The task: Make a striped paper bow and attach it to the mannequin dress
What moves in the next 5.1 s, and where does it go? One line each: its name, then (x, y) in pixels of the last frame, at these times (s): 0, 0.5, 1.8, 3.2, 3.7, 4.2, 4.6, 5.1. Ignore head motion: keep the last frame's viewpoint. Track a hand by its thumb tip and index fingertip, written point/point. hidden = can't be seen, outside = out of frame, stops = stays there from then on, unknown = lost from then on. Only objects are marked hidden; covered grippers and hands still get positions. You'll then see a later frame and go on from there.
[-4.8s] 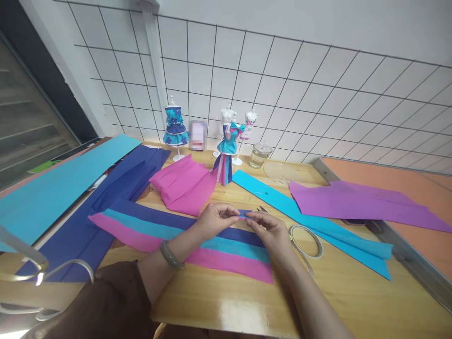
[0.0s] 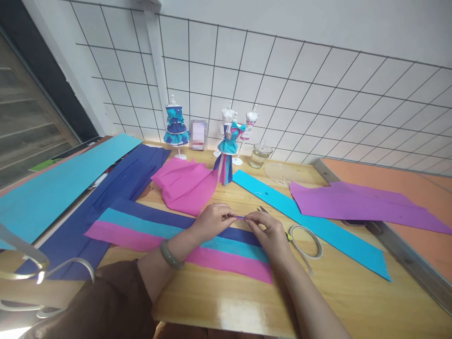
left hand: (238, 218)/(239, 220) (235, 218)/(237, 220) (235, 220)/(239, 221) (239, 220)/(239, 213) (235, 221)/(240, 208) (239, 221)/(240, 208) (240, 225)/(242, 219) (235, 223)/(236, 223)

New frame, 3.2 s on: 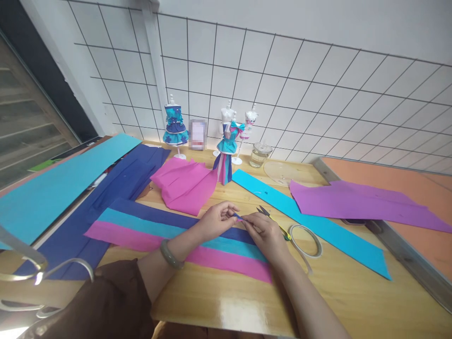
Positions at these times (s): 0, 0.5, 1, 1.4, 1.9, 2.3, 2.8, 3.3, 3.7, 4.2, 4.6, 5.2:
small striped paper bow piece: (238, 218) (239, 216) (237, 218) (237, 218) (237, 221) (236, 221) (230, 206) (223, 194) (223, 195) (227, 201) (223, 197) (191, 172)
left hand: (239, 220)/(238, 212) (235, 221)/(239, 207) (239, 221)/(240, 208) (239, 224)/(241, 218) (234, 223)/(236, 223) (234, 223)/(236, 221) (228, 209)/(229, 209) (223, 199)/(223, 200) (223, 200)/(223, 201) (229, 205)/(226, 207) (223, 200)/(221, 202) (193, 175)/(192, 175)
right hand: (245, 223)/(240, 219) (248, 220)/(242, 216) (246, 222)/(239, 218) (245, 222)/(238, 218) (243, 224)/(236, 222) (243, 224)/(237, 222) (253, 217)/(246, 209) (246, 203)/(246, 201) (255, 202)/(253, 201) (277, 229)/(273, 226) (307, 256)/(300, 257) (257, 224)/(251, 221)

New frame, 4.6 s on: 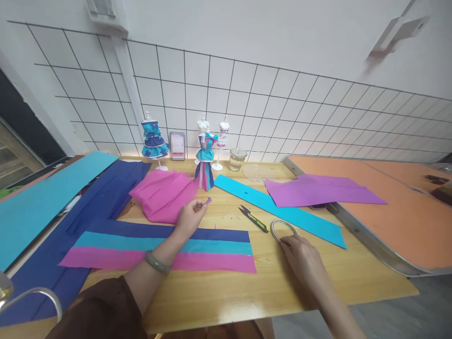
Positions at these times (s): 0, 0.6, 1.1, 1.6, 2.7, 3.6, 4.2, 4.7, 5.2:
small striped paper bow piece: (206, 202) (173, 183) (165, 184) (178, 186) (216, 208) (212, 203) (213, 204) (208, 199) (203, 195)
short white tie strip: hidden (188, 194) (186, 187) (195, 195) (215, 210) (227, 207) (236, 218) (219, 211) (211, 216)
left hand: (206, 206)/(205, 207) (176, 186)/(175, 185) (169, 186)/(170, 187) (182, 188)/(182, 189) (213, 211)/(216, 211) (209, 207)/(212, 208) (210, 208)/(213, 209) (207, 203)/(208, 203) (205, 198)/(203, 201)
right hand: (284, 243)/(279, 245) (239, 222)/(233, 220) (190, 193)/(189, 195) (199, 196)/(199, 201) (218, 209)/(220, 219) (229, 205)/(235, 219) (224, 217)/(235, 230) (224, 210)/(222, 216) (217, 212)/(212, 214)

